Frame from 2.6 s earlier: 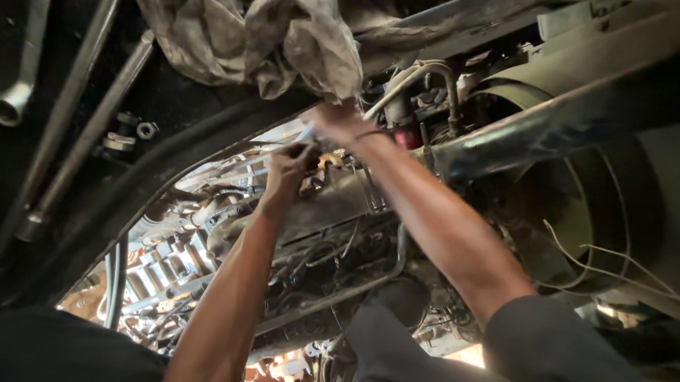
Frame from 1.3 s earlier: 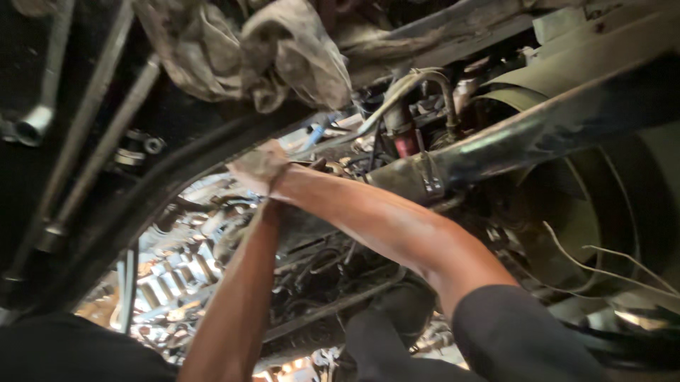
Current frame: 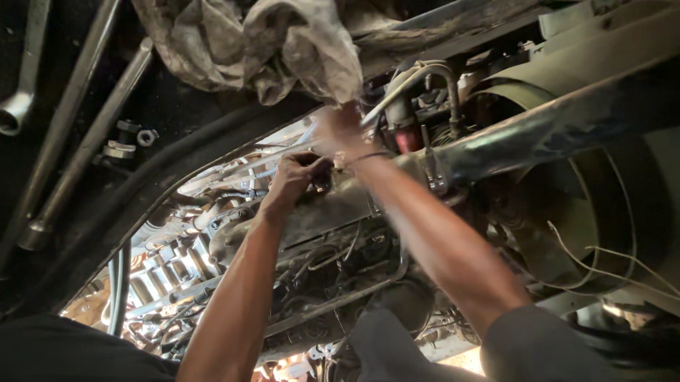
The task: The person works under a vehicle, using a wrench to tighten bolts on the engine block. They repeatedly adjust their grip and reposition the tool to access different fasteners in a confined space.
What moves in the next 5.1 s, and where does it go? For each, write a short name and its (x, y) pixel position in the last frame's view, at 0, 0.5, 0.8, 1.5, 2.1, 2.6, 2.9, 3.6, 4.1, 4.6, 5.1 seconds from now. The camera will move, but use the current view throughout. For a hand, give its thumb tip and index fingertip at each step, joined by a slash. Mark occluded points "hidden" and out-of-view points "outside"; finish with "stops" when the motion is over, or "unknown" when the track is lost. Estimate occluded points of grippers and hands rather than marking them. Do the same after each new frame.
steel wrench: hidden (339, 136) (340, 137) (342, 141) (348, 136) (351, 137) (353, 137) (343, 138) (346, 137) (348, 135) (351, 134)
left hand: (327, 158)/(328, 169) (328, 156)/(329, 166) (324, 159)/(326, 167) (329, 160)/(329, 170) (330, 158)/(330, 168) (303, 149)/(310, 159) (330, 157)/(331, 169) (327, 159)/(329, 169) (307, 153)/(313, 161) (316, 157)/(320, 165) (327, 160)/(329, 168)
right hand: (308, 124)/(310, 118) (357, 92)/(356, 104) (302, 137)/(312, 133) (342, 107)/(351, 101) (366, 93)/(362, 98) (242, 159)/(250, 148) (372, 90)/(366, 103) (365, 90)/(362, 100) (255, 152)/(258, 148) (286, 141)/(294, 142) (372, 95)/(366, 108)

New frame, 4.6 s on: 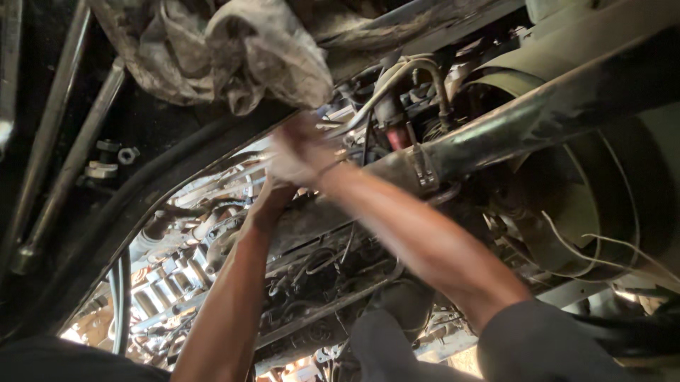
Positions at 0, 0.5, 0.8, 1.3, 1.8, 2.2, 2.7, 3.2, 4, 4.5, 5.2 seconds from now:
steel wrench: (339, 137) (341, 135) (343, 136) (346, 137) (332, 143) (321, 147) (328, 140) hidden hidden hidden (327, 144)
left hand: (307, 160)/(313, 168) (319, 162)/(321, 170) (302, 161)/(309, 169) (321, 162)/(323, 171) (300, 160)/(306, 167) (316, 166)/(319, 173) (317, 163)/(320, 169) (291, 159)/(298, 165) (293, 161)/(299, 166) (313, 166)/(316, 174) (318, 166)/(320, 173)
right hand: (277, 147)/(285, 147) (360, 95)/(355, 107) (261, 171)/(267, 169) (365, 94)/(356, 108) (267, 144)/(270, 139) (300, 138)/(308, 136) (334, 103)/(339, 106) (229, 182)/(236, 173) (230, 169)/(242, 158) (290, 141)/(296, 140) (324, 111)/(329, 110)

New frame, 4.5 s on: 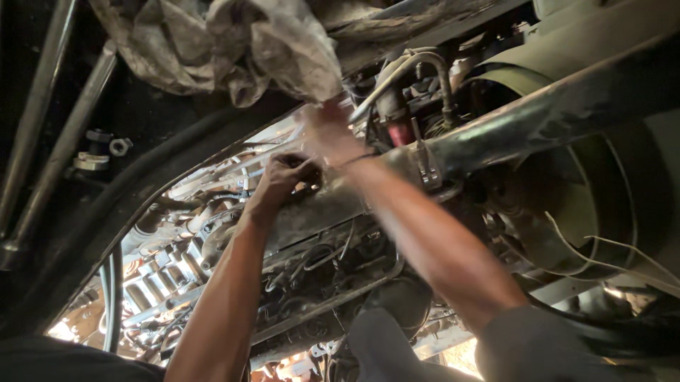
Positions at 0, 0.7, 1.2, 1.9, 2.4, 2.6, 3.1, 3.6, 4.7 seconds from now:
steel wrench: hidden (327, 138) (321, 134) (312, 137) (324, 134) (329, 133) (342, 129) hidden (341, 130)
left hand: (312, 160)/(314, 168) (317, 160)/(319, 167) (312, 158)/(314, 162) (313, 157)/(315, 164) (291, 159)/(298, 166) (305, 158)/(311, 167) (318, 160)/(320, 167) (289, 160)/(295, 168) (315, 159)/(318, 166)
right hand: (289, 133)/(295, 132) (324, 103)/(330, 103) (316, 111)/(326, 116) (300, 116)/(306, 113) (218, 181)/(221, 166) (269, 138)/(272, 124) (375, 79)/(368, 89) (222, 178)/(228, 174) (353, 86)/(353, 98)

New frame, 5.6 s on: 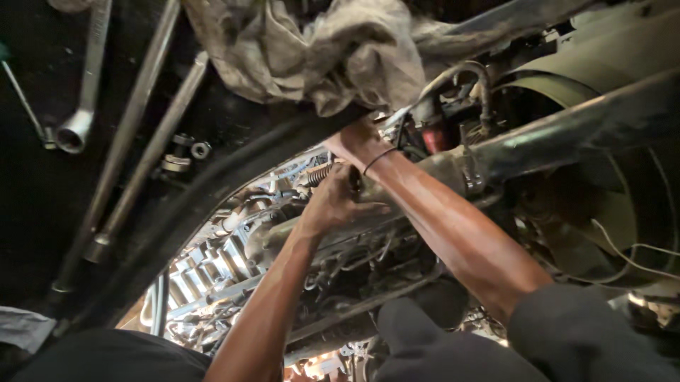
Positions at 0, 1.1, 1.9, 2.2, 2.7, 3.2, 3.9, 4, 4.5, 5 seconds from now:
steel wrench: hidden (377, 127) (388, 137) (386, 140) (379, 143) (400, 140) (401, 149) (400, 145) (375, 139) (361, 137)
left hand: (382, 213)/(369, 170) (350, 160)/(353, 159) (353, 165)/(356, 170) (351, 168)/(355, 168) (412, 99)/(429, 88) (436, 114)/(445, 105) (446, 121)/(452, 107) (444, 117)/(449, 103) (442, 91)/(439, 80) (414, 75)/(413, 80)
right hand: (309, 117)/(310, 106) (411, 56)/(401, 80) (440, 74)/(433, 96) (428, 81)/(427, 98) (414, 88)/(414, 97) (436, 135)/(442, 126) (433, 138)/(448, 139) (436, 137)/(451, 142) (447, 128)/(455, 143) (440, 133)/(452, 142)

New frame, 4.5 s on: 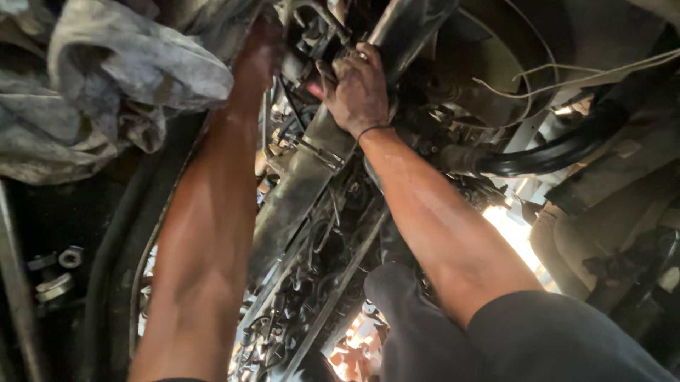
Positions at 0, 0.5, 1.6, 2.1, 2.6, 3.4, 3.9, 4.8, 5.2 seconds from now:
steel wrench: (267, 119) (254, 126) (251, 125) (292, 129) (304, 133) (295, 116) (308, 114) (307, 113) (298, 116)
left hand: (293, 36)/(283, 27) (259, 37)/(262, 42) (265, 138)/(266, 133) (261, 139)/(264, 141) (270, 124)/(283, 134) (290, 135)/(291, 140) (293, 139)/(290, 139) stops
right hand: (317, 69)/(333, 78) (313, 78)/(329, 79) (270, 106)/(274, 104) (310, 106)/(311, 113) (322, 119)/(310, 125) (307, 107)/(319, 94) (330, 97)/(325, 100) (326, 89)/(322, 96) (316, 98)/(314, 98)

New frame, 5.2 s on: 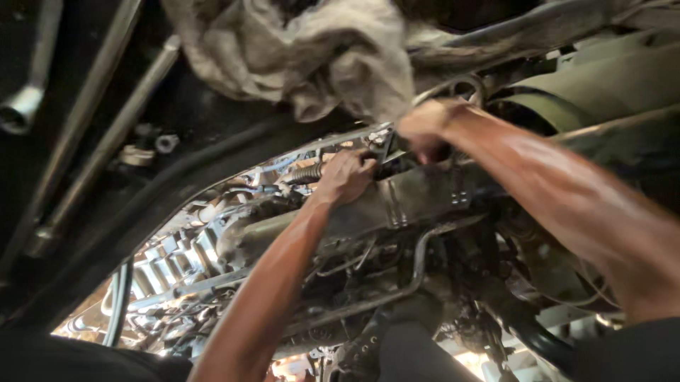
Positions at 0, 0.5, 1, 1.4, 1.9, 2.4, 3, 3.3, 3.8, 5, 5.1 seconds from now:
steel wrench: (391, 157) (400, 130) (384, 150) (380, 155) (389, 158) (386, 166) (386, 170) (381, 160) (390, 163) (394, 170) (392, 169)
left hand: (372, 167)/(371, 164) (369, 169)/(365, 172) (360, 171)/(354, 175) (354, 172)/(349, 175) (357, 172)/(355, 174) (364, 172)/(355, 174) (371, 168)/(361, 173) (368, 167)/(356, 175) (371, 165)/(363, 170) (373, 166)/(367, 176) (372, 167)/(367, 176)
right hand: (416, 155)/(414, 152) (430, 131)/(433, 125) (411, 147)/(410, 143) (407, 146)/(410, 141) (422, 158)/(419, 153) (422, 156)/(411, 158) (407, 171)/(405, 169) (396, 153)/(400, 147) (415, 155)/(413, 157) (423, 169)/(408, 171) (418, 168)/(408, 168)

